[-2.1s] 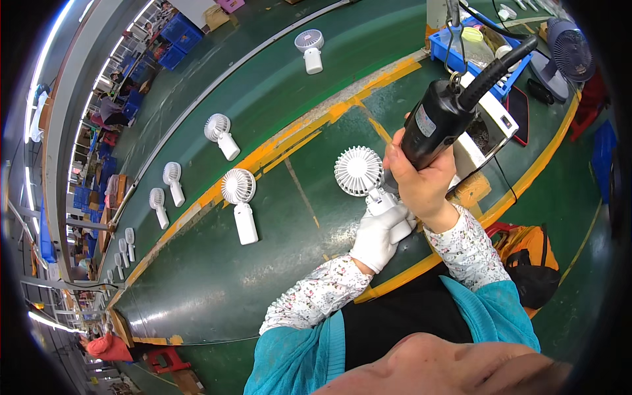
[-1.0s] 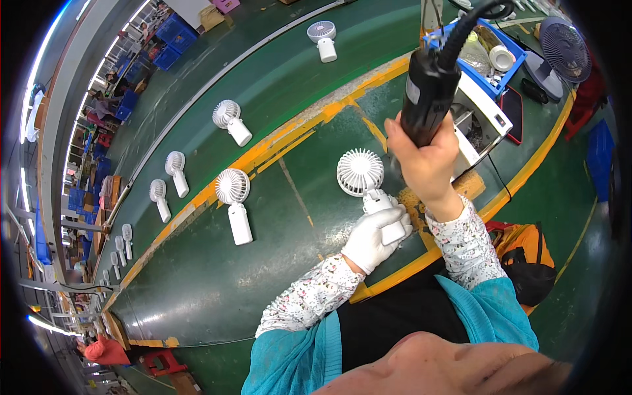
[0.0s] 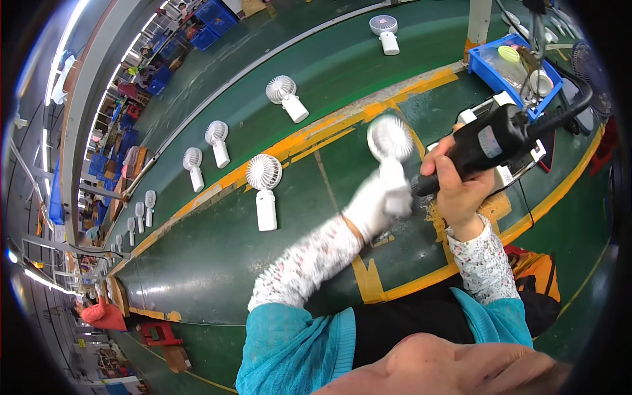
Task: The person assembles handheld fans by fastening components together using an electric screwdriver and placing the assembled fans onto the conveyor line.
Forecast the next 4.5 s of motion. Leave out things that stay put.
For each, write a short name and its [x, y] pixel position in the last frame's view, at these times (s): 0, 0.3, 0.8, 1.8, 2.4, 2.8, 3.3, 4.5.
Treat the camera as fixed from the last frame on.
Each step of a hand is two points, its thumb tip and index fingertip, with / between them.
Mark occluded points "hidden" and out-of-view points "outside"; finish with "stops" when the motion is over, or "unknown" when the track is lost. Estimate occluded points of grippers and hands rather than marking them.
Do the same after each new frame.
black electric screwdriver: [479, 146] [446, 140] [483, 136] [452, 146] [456, 144] [434, 155] [482, 112] [433, 139]
white handheld fan: [391, 154] [402, 43] stops
white handheld fan: [286, 98] [291, 88] [352, 108] [397, 194] [401, 192] [398, 196] [405, 196] [366, 98]
left hand: [402, 175]/[400, 169] [321, 106]/[310, 94] [344, 134]/[352, 125] [430, 233]/[432, 222] [428, 232]/[431, 220] [427, 231]/[430, 224] [421, 217]/[423, 211] [357, 120]/[348, 109]
right hand: [432, 159]/[448, 125] [408, 171]/[422, 147] [436, 151]/[463, 129] [407, 166]/[426, 147] [415, 165]/[433, 146] [397, 183]/[412, 155] [440, 131]/[468, 113] [408, 179]/[420, 137]

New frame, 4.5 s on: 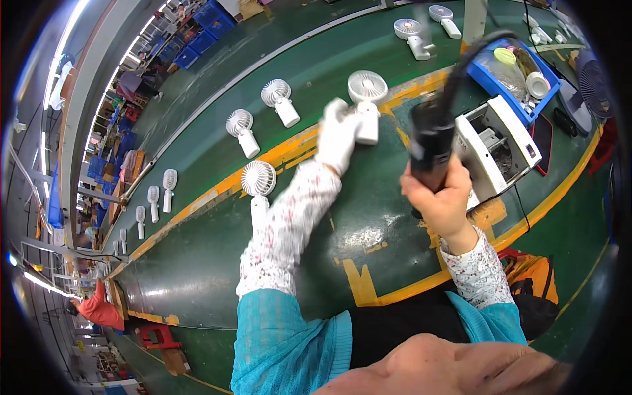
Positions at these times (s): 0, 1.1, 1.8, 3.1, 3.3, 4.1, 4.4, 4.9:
black electric screwdriver: [432, 144] [476, 124] [442, 161] [436, 161] [434, 165] [433, 161] [469, 155] [467, 132]
white handheld fan: [367, 104] [457, 47] stops
white handheld fan: [280, 102] [398, 196] [392, 198] [392, 199] [395, 200] [377, 69] stops
white handheld fan: [243, 132] [243, 132] [243, 132] [243, 132] [243, 132] [310, 83] [342, 93] [404, 199]
left hand: [358, 125]/[349, 114] [422, 222]/[421, 216] [426, 239]/[432, 225] [429, 250]/[433, 235] [422, 228]/[427, 221] [325, 94]/[311, 85] [343, 109]/[343, 107] [412, 223]/[411, 213]
right hand: [407, 183]/[419, 142] [495, 146]/[454, 107] [459, 190]/[420, 145] [457, 183]/[411, 146] [460, 182]/[406, 157] [464, 185]/[407, 148] [486, 191]/[442, 135] [486, 144]/[449, 129]

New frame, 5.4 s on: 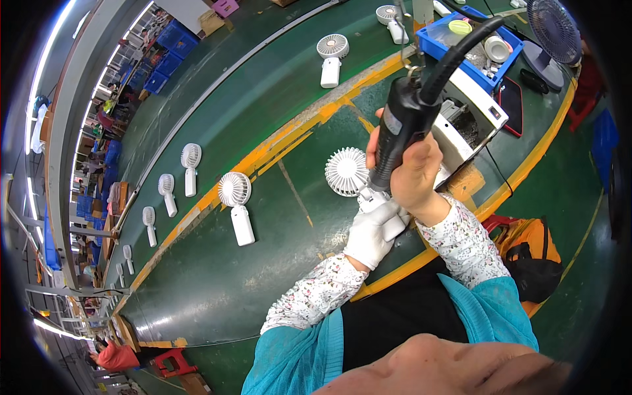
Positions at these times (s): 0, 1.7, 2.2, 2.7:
black electric screwdriver: [403, 124] [377, 141] [421, 129] [388, 132]
white handheld fan: [357, 185] [345, 193] [295, 124] [269, 80]
left hand: [398, 210]/[398, 202] [403, 231]/[407, 217] [321, 147]/[315, 138] [252, 221]/[230, 213]
right hand: [429, 153]/[381, 112] [402, 160]/[359, 142] [460, 147]/[391, 107] [414, 152]/[362, 122]

